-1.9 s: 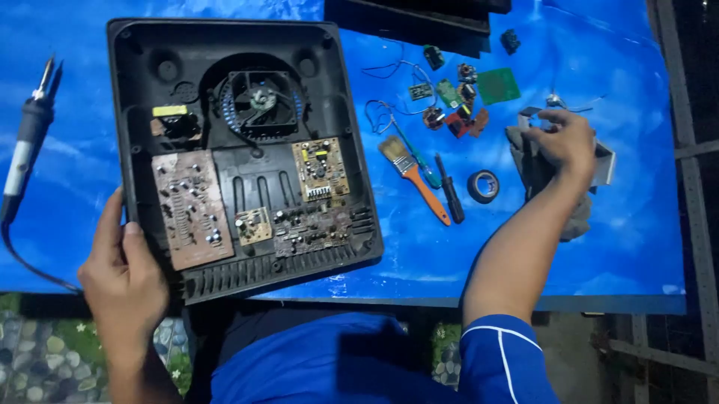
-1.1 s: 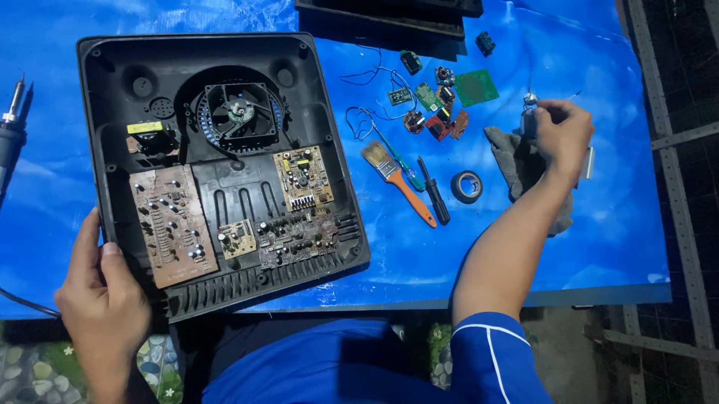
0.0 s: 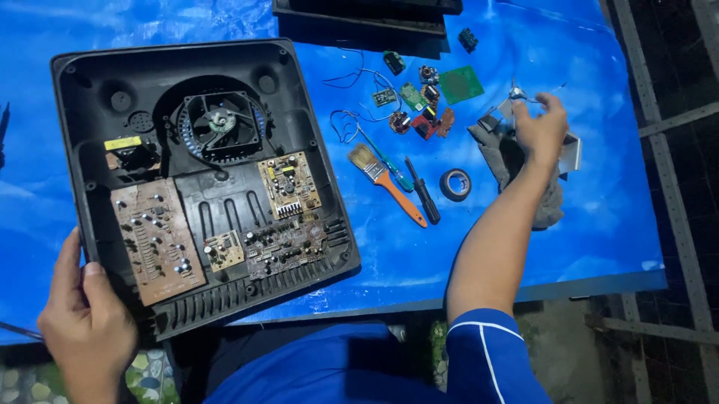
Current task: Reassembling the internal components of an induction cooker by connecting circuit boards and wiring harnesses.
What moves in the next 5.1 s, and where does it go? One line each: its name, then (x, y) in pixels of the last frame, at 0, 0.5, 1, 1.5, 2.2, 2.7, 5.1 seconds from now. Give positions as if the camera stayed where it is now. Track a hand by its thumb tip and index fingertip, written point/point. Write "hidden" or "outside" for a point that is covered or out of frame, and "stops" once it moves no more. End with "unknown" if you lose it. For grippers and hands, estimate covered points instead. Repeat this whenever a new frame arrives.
black induction cooker base with circuit boards and fan: (206, 185) (204, 184) (199, 187) (194, 189) (194, 190) (202, 194) (168, 186)
brown circuit board with aluminum heatsink: (568, 151) (568, 151) (553, 141) (615, 121) (566, 148) (557, 155) (557, 155)
gray cloth: (507, 163) (507, 163) (507, 163) (507, 163) (507, 163) (507, 163) (415, 212)
left hand: (91, 274)/(69, 237) (88, 276)/(73, 234) (81, 278)/(70, 231) (80, 280)/(64, 235) (80, 278)/(63, 235) (85, 281)/(71, 241) (465, 232)/(465, 228)
right hand: (518, 104)/(539, 97) (563, 118)/(576, 98) (560, 158)/(565, 157) (582, 159)/(602, 152) (554, 152)/(579, 145) (508, 117)/(511, 97) unknown

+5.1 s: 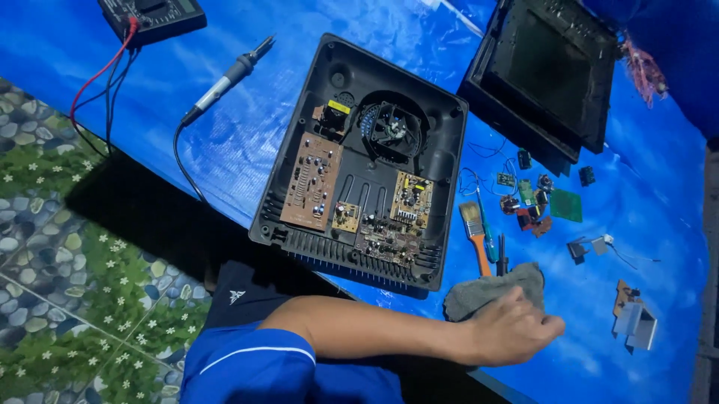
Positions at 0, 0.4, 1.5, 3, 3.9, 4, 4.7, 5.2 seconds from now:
gray cloth: (492, 294) (474, 304) (516, 298) stops
silver rectangular module with wires: hidden hidden (375, 237) (353, 147) (354, 142) stops
left hand: (547, 328)/(550, 324) (556, 337)/(557, 305) (359, 216)/(360, 239) (263, 164)/(252, 146) (257, 170)/(265, 158) stops

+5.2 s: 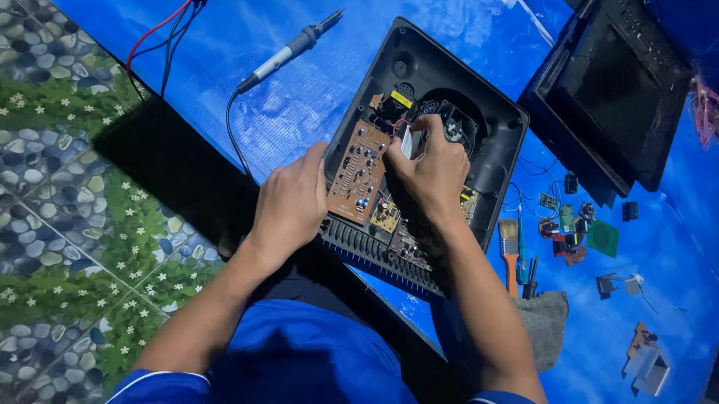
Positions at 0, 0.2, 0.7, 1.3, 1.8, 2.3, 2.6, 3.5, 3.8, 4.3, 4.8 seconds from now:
left hand: (317, 162)/(325, 146) (316, 164)/(325, 147) (317, 163)/(323, 145) (314, 162)/(322, 147) (315, 164)/(323, 148) (326, 164)/(326, 141) (387, 181)/(377, 146) (370, 175)/(373, 178) (377, 171)/(379, 172) (373, 167)/(378, 168) (359, 157)/(359, 160)
right hand: (396, 140)/(417, 128) (389, 143)/(415, 127) (395, 167)/(409, 124) (395, 177)/(392, 171) (396, 179)/(391, 174) (393, 181)/(396, 175) (393, 176)/(398, 174) (390, 175)/(394, 170) (392, 179)/(388, 174) (393, 183)/(389, 182) (389, 178)/(388, 174)

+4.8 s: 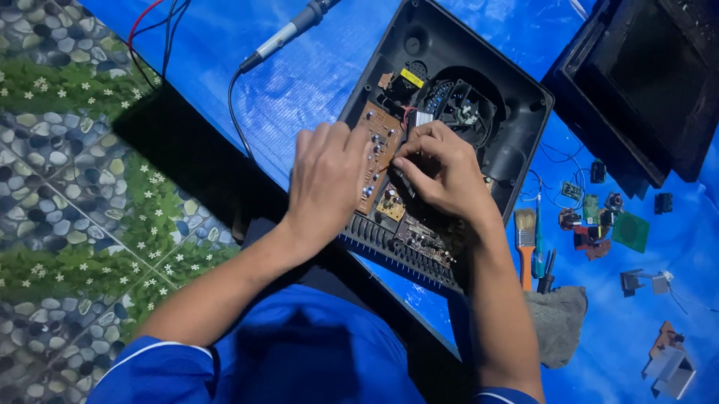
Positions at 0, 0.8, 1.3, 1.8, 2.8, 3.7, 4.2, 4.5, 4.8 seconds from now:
left hand: (367, 138)/(368, 142) (361, 178)/(355, 168) (358, 185)/(356, 160) (361, 189)/(355, 161) stops
right hand: (400, 161)/(399, 156) (387, 167)/(385, 161) (394, 184)/(389, 177) (396, 181)/(392, 176) (409, 153)/(418, 121) (395, 170)/(392, 157) (390, 162)/(388, 153) (386, 148)/(389, 144) (385, 149)/(382, 139)

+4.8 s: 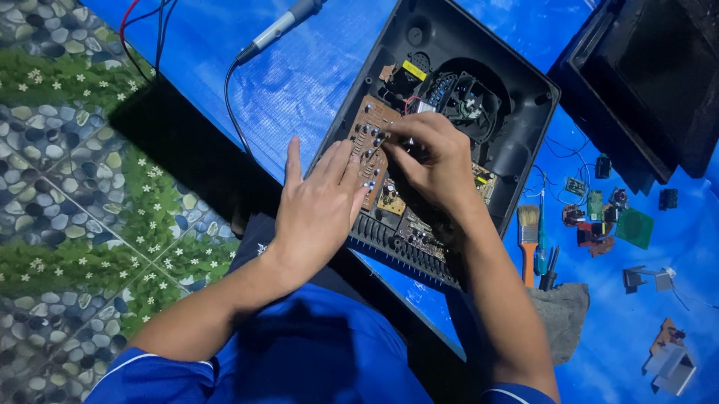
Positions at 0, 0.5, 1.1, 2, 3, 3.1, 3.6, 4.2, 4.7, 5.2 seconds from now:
left hand: (366, 186)/(355, 159) (367, 185)/(356, 159) (367, 187)/(357, 160) (367, 187)/(356, 160) (367, 187)/(355, 160) (368, 187)/(355, 160) (367, 187)/(355, 161) (366, 189)/(354, 163) (367, 190)/(354, 163) (381, 192)/(378, 144)
right hand: (388, 143)/(385, 133) (384, 164)/(380, 155) (397, 161)/(393, 157) (401, 132)/(389, 119) (399, 124)/(382, 117) (400, 124)/(382, 118) (401, 124)/(381, 122) (400, 135)/(393, 115) (460, 114)/(458, 94) (468, 107)/(466, 77)

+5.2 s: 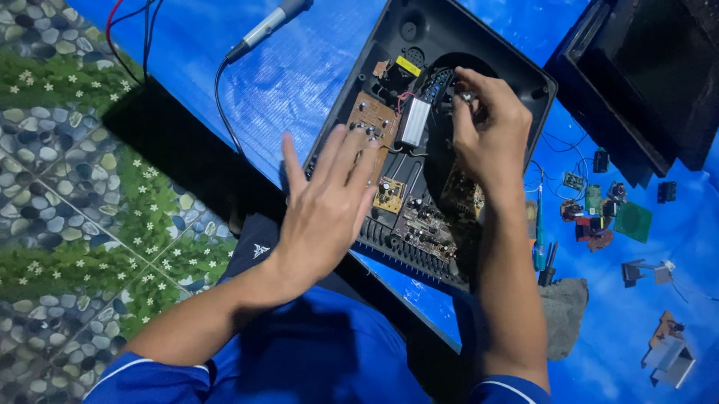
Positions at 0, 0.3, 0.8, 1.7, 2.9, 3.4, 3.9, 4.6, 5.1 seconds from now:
left hand: (375, 188)/(372, 140) (426, 173)/(416, 117) (434, 177)/(415, 117) (434, 188)/(417, 120) stops
right hand: (461, 102)/(460, 72) (456, 80)/(448, 58) (448, 71)/(446, 66) (447, 109)/(442, 95) (445, 105)/(441, 86) stops

